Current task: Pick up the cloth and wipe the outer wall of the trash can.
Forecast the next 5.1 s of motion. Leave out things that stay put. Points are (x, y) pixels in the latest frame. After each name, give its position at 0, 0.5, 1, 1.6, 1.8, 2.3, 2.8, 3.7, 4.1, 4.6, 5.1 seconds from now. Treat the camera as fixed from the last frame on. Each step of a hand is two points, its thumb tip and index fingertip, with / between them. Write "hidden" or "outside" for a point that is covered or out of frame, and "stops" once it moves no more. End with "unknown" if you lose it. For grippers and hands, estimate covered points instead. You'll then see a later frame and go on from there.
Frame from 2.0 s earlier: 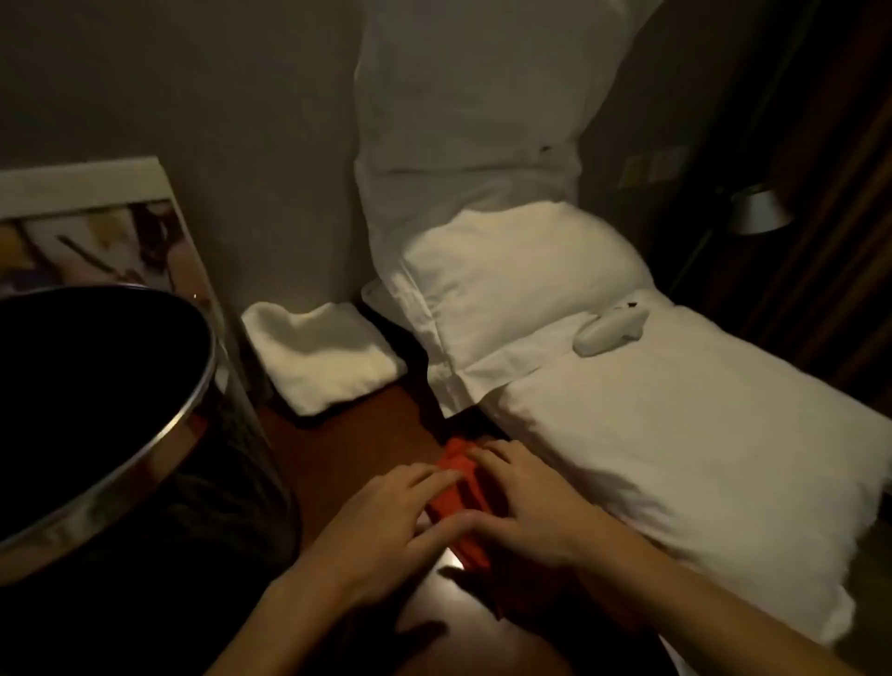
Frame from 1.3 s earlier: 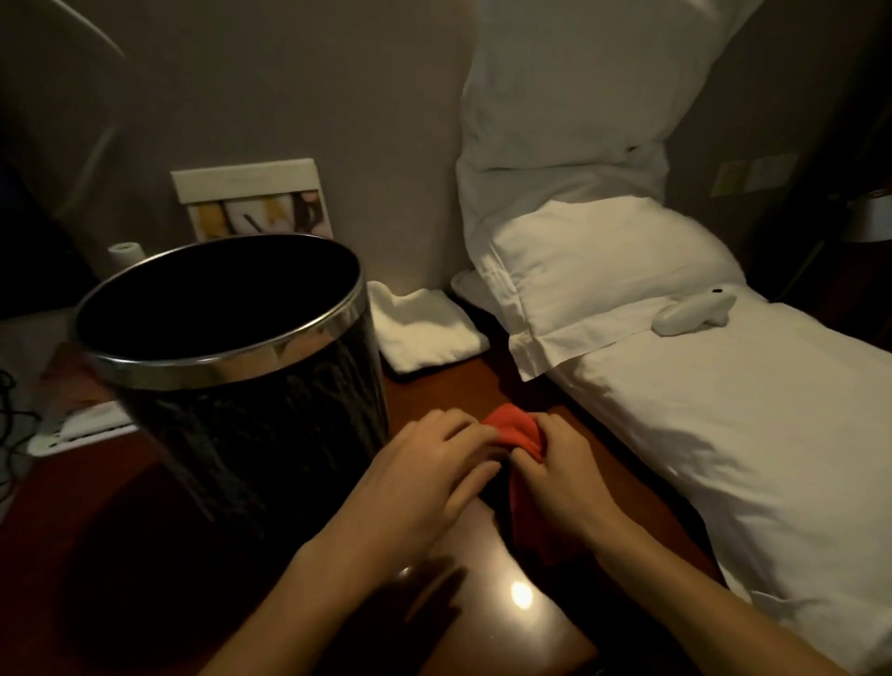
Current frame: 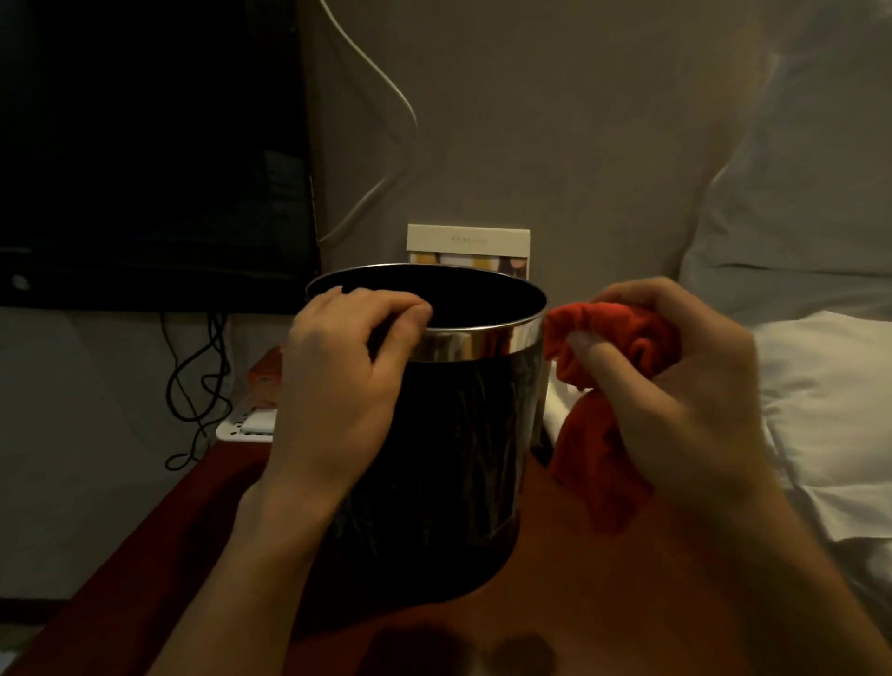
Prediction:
red cloth: (606, 383) (520, 391) (502, 409) (527, 395) (566, 382) (563, 390) (551, 383) (547, 383) (556, 381) (576, 382) (505, 410)
left hand: (428, 307)/(438, 300) (463, 319)/(460, 327) (461, 322)/(461, 327) (467, 323)/(459, 337) (444, 321)/(445, 329) (446, 328)/(454, 321) (451, 335)/(466, 317) (452, 333)/(466, 318) (501, 347)/(495, 326) (469, 342)/(481, 320) (457, 339)/(470, 322)
right hand: (571, 328)/(589, 316) (469, 374)/(482, 352) (470, 381)/(476, 361) (490, 360)/(505, 351) (524, 337)/(543, 325) (507, 364)/(516, 346) (503, 359)/(509, 341) (500, 364)/(503, 344) (506, 358)/(511, 340) (541, 323)/(550, 329) (463, 390)/(469, 373)

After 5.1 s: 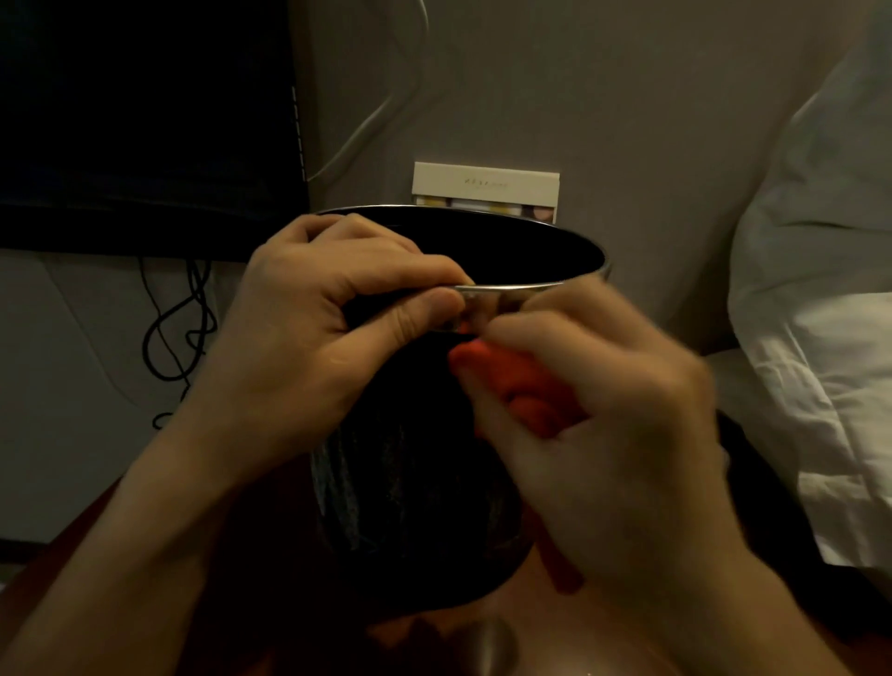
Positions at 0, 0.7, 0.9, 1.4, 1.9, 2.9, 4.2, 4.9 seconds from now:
red cloth: (527, 397) (499, 435) (583, 372) (686, 335) (527, 401) (469, 440) (538, 392) (560, 374)
left hand: (464, 293)/(485, 269) (455, 291)/(473, 262) (446, 282)/(461, 259) (470, 285)/(486, 266) (469, 283)/(487, 265) (466, 283)/(481, 264) (460, 288)/(469, 274) (495, 288)/(507, 282)
right hand: (469, 366)/(480, 343) (456, 396)/(473, 381) (520, 332)/(543, 318) (630, 247)/(668, 247) (483, 361)/(500, 351) (436, 395)/(453, 392) (500, 352)/(519, 346) (514, 330)/(525, 324)

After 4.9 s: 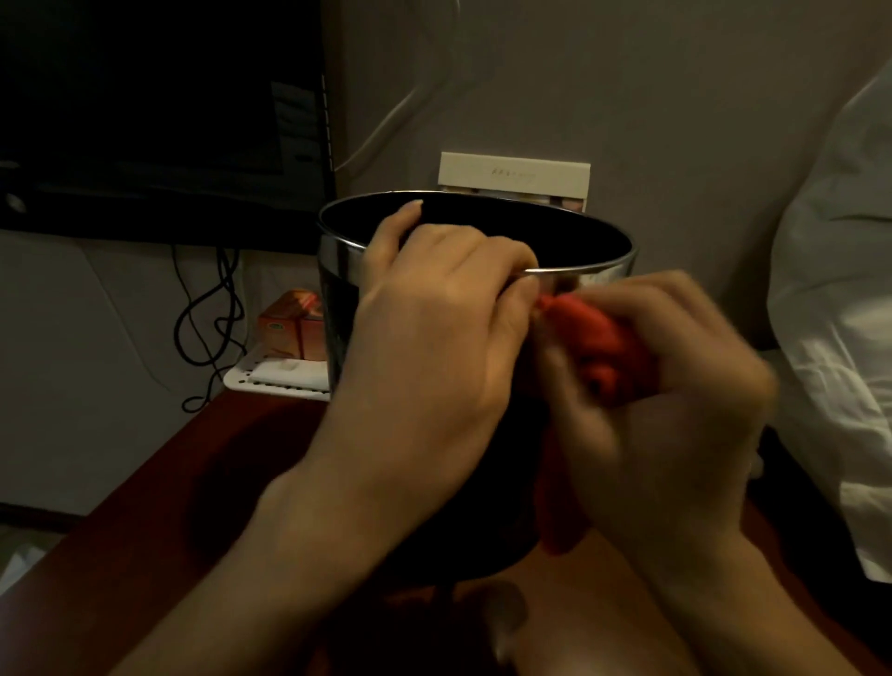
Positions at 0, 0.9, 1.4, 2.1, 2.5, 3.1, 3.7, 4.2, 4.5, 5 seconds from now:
red cloth: (592, 369) (619, 354) (534, 400) (560, 408) (536, 427) (678, 355) (614, 388) (573, 397) (626, 374) (525, 427)
black trash can with silver rim: (463, 385) (469, 379) (469, 379) (466, 381) (464, 378) (474, 387) (475, 388) (477, 391) (482, 387) (492, 386)
left hand: (527, 278)/(538, 272) (482, 265)/(502, 252) (476, 268)/(500, 255) (480, 266)/(498, 254) (473, 264)/(488, 251) (498, 293)/(495, 259) (490, 287)/(488, 261) (486, 278)/(489, 241) (560, 308)/(552, 262) (501, 293)/(518, 252)
right hand: (544, 322)/(556, 316) (563, 310)/(584, 314) (499, 349)/(518, 348) (525, 357)/(545, 351) (502, 384)/(518, 375) (663, 278)/(680, 288) (545, 345)/(563, 348) (526, 355)/(546, 353) (573, 327)/(587, 325) (498, 382)/(513, 377)

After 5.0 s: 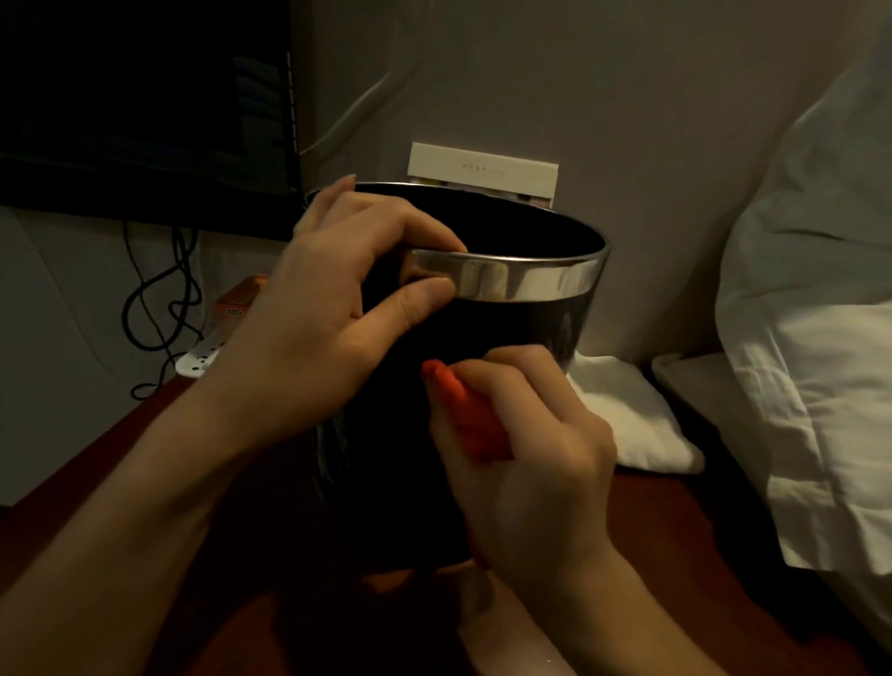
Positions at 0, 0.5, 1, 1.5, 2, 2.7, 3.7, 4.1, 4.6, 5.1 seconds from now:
red cloth: (474, 418) (556, 372) (574, 367) (498, 408) (539, 377) (526, 388) (524, 382) (523, 381) (556, 365) (531, 374)
black trash can with silver rim: (439, 376) (432, 373) (428, 371) (428, 369) (420, 368) (425, 370) stops
left hand: (450, 284)/(468, 244) (442, 280)/(456, 242) (475, 284)/(475, 257) (424, 258)/(435, 240) (425, 258)/(439, 242) (438, 258)/(451, 246) (447, 267)/(458, 250) (423, 241)/(437, 250) (466, 277)/(480, 252) (463, 279)/(478, 259)
right hand: (449, 374)/(465, 369) (533, 327)/(547, 332) (537, 319)/(549, 323) (470, 370)/(485, 365) (515, 332)/(532, 335) (510, 333)/(526, 336) (494, 334)/(509, 336) (489, 336)/(508, 337) (514, 322)/(533, 321) (477, 342)/(495, 339)

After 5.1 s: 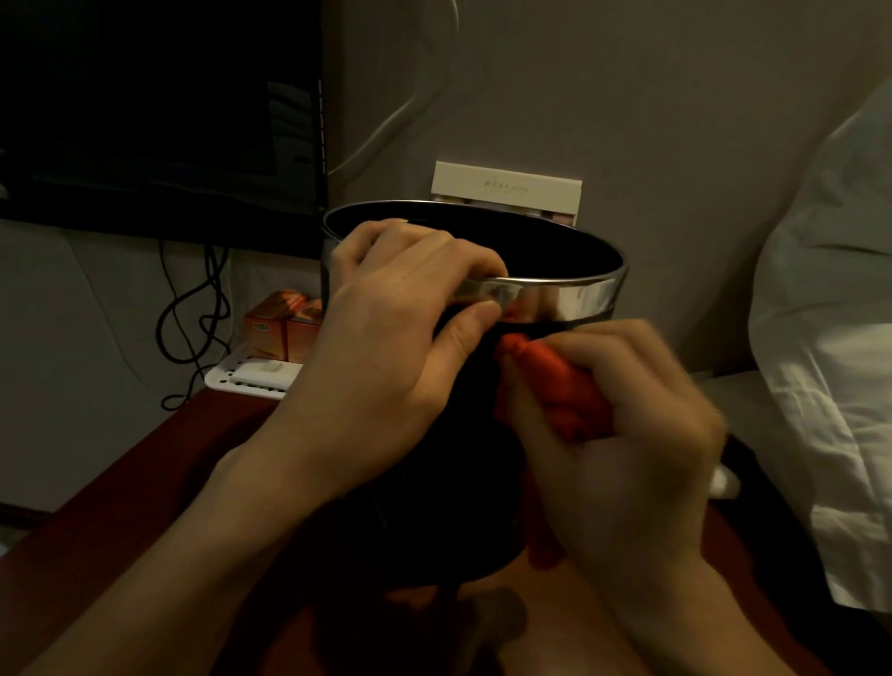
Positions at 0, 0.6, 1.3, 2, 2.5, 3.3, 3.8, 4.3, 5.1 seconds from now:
red cloth: (560, 397) (595, 386) (602, 378) (558, 406) (554, 407) (547, 410) (600, 385) (610, 387) (561, 407)
black trash can with silver rim: (456, 390) (468, 399) (468, 397) (466, 395) (468, 395) (462, 394) (465, 398) stops
left hand: (492, 301)/(507, 280) (493, 303)/(509, 281) (466, 289)/(481, 273) (509, 294)/(511, 279) (479, 291)/(488, 285) (467, 276)/(473, 286) (481, 265)/(489, 294) (466, 267)/(474, 292) (468, 267)/(472, 292)
right hand: (505, 364)/(523, 360) (550, 338)/(571, 340) (559, 331)/(579, 336) (518, 359)/(532, 356) (518, 360)/(537, 359) (507, 371)/(526, 368) (565, 335)/(581, 341) (576, 331)/(590, 340) (531, 350)/(549, 354)

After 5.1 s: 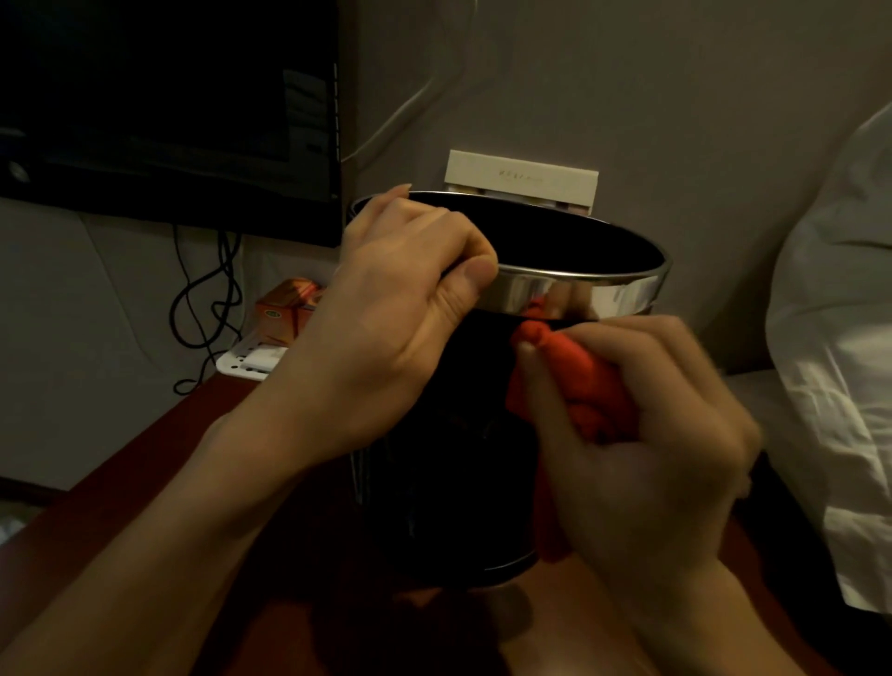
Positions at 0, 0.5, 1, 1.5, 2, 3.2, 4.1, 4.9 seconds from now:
red cloth: (574, 397) (581, 395) (624, 375) (567, 403) (614, 379) (588, 389) (579, 391) (626, 367)
left hand: (484, 252)/(487, 278) (479, 252)/(481, 279) (477, 249)/(478, 278) (476, 247)/(477, 275) (519, 264)/(516, 268) (464, 240)/(467, 258) (480, 254)/(491, 264) (471, 252)/(486, 268)
right hand: (545, 338)/(563, 343) (551, 337)/(570, 339) (586, 323)/(605, 332) (534, 348)/(548, 345) (574, 324)/(590, 321) (552, 337)/(572, 336) (558, 334)/(577, 333) (590, 318)/(613, 316)

